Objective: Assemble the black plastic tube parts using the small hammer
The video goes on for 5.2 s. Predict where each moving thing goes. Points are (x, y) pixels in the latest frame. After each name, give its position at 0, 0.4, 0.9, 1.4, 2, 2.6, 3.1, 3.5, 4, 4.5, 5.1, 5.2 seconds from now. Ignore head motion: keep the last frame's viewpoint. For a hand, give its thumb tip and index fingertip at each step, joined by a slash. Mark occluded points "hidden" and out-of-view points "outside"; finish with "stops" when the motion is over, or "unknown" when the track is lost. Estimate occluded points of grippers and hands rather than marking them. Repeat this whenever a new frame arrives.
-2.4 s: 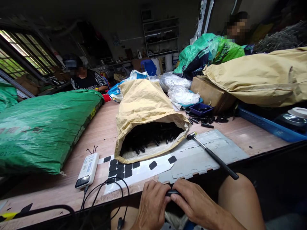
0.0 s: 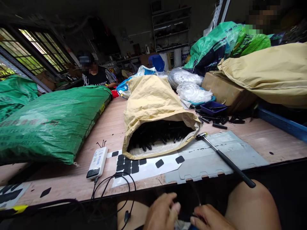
small hammer with black handle: (223, 157) (223, 157) (220, 155) (206, 174) (190, 176) (224, 156) (221, 155) (222, 155) (221, 155) (220, 154) (222, 155) (215, 160)
black plastic tube: hidden hidden (161, 160) (170, 160) (169, 160) (168, 157) (169, 157) (174, 167) hidden hidden hidden hidden
black plastic tube: hidden hidden hidden hidden hidden hidden hidden hidden hidden (156, 151) (169, 160) (170, 159)
left hand: (176, 205)/(177, 196) (147, 144)/(143, 146) (160, 161)/(159, 159) (169, 163)/(170, 159) (169, 162)/(170, 160) (167, 158)/(169, 160) (164, 155)/(165, 164) (169, 168)/(171, 174) (180, 196)/(180, 196) (158, 153)/(159, 150) (170, 162)/(170, 159) (171, 162)/(171, 159)

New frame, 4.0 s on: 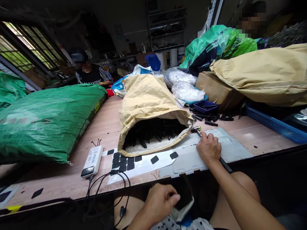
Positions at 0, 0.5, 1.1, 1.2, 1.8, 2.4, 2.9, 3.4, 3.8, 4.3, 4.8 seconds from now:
small hammer with black handle: (211, 149) (210, 149) (211, 149) (205, 154) (185, 173) (215, 155) stops
black plastic tube: hidden (150, 148) (164, 156) (164, 155) (162, 156) (163, 155) (166, 156) (166, 154) (165, 155) (166, 155) (168, 157)
left hand: (173, 189)/(173, 189) (152, 150)/(154, 147) (165, 158)/(164, 155) (165, 158)/(165, 155) (165, 157)/(164, 155) (164, 155)/(164, 155) (164, 156)/(164, 157) (163, 155)/(165, 156) (163, 156)/(165, 156) (163, 155)/(164, 157) (164, 156)/(164, 160)
right hand: (202, 139)/(202, 134) (202, 138)/(202, 133) (204, 142)/(201, 133) (197, 147)/(195, 138) (179, 167)/(172, 156) (204, 145)/(200, 138) (166, 157)/(168, 157) (166, 161)/(172, 160) (167, 156)/(170, 159) (165, 161)/(169, 159) (166, 160)/(171, 160)

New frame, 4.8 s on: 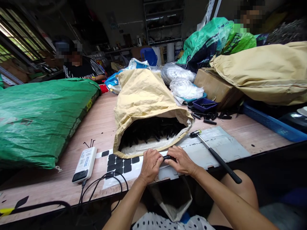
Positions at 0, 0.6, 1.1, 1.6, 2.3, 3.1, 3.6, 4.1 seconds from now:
small hammer with black handle: (214, 155) (214, 155) (214, 155) (214, 155) (214, 155) (195, 173) (187, 174) (220, 158)
black plastic tube: (167, 158) (164, 157) (178, 200) hidden hidden hidden hidden hidden
black plastic tube: hidden hidden hidden hidden (146, 152) (163, 158) stops
left hand: (163, 157)/(163, 161) (164, 159)/(162, 158) (176, 199)/(175, 195) (167, 172)/(166, 171) (144, 157)/(143, 151) (165, 160)/(166, 155) (165, 159)/(166, 154) (163, 157)/(166, 155)
right hand: (165, 161)/(170, 162) (165, 158)/(169, 160) (177, 150)/(174, 149) (174, 151)/(172, 152) (191, 144)/(189, 145) (188, 162)/(182, 155) (180, 168)/(172, 157) (207, 146)/(203, 140)

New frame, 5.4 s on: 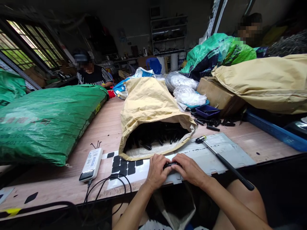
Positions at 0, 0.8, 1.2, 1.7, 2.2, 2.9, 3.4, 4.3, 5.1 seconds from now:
small hammer with black handle: (224, 160) (224, 160) (224, 160) (223, 161) (223, 161) (224, 161) (224, 162) (194, 181) (227, 162)
black plastic tube: hidden hidden hidden hidden (139, 150) (167, 161) stops
left hand: (173, 167)/(172, 164) (139, 137)/(130, 136) (142, 134)/(133, 132) (146, 140)/(136, 139) (141, 153)/(133, 142) (164, 162)/(161, 148) (162, 148)/(161, 142) (167, 165)/(167, 160) (164, 159)/(165, 163)
right hand: (174, 166)/(173, 165) (179, 205)/(173, 199) (176, 183)/(171, 180) (206, 146)/(207, 141) (207, 146)/(207, 141) (207, 145)/(208, 141) (207, 146)/(208, 143) (183, 169)/(176, 159) (212, 147)/(209, 142)

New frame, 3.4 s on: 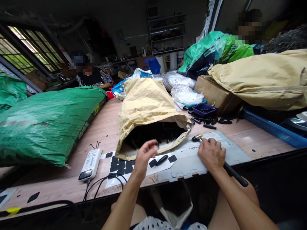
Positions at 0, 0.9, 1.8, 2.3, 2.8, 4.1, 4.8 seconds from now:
small hammer with black handle: (219, 160) (187, 178) (221, 160) (216, 153) (216, 154) (216, 154) (181, 180)
black plastic tube: (162, 160) (160, 161) (160, 159) (164, 165) (171, 197) hidden hidden
left hand: (157, 147)/(157, 141) (163, 163)/(164, 159) (160, 158)/(162, 162) (164, 171)/(166, 173) (181, 200)/(178, 202) (164, 163)/(163, 160) (164, 162)/(165, 159)
right hand: (203, 144)/(204, 141) (178, 167)/(171, 157) (207, 145)/(205, 140) (203, 141)/(202, 136) (203, 142)/(203, 136) (204, 141)/(204, 137) (174, 168)/(168, 158)

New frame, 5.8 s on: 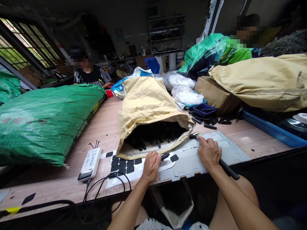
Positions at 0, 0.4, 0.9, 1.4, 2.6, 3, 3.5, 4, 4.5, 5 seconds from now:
small hammer with black handle: (214, 155) (213, 156) (213, 155) (212, 155) (212, 154) (213, 155) (191, 172) (184, 173) (211, 155) (212, 156)
black plastic tube: (163, 157) (163, 158) (176, 201) hidden hidden hidden hidden hidden hidden hidden
black plastic tube: hidden hidden hidden hidden (154, 156) (163, 159) stops
left hand: (160, 154)/(160, 163) (160, 153)/(161, 162) (174, 199)/(174, 207) unknown
right hand: (202, 143)/(200, 138) (201, 142)/(200, 137) (201, 142)/(200, 136) (201, 142)/(200, 137) (201, 142)/(200, 137) (201, 142)/(200, 137) (181, 160)/(177, 152) (175, 164)/(169, 155) (202, 148)/(199, 140) (202, 142)/(200, 136)

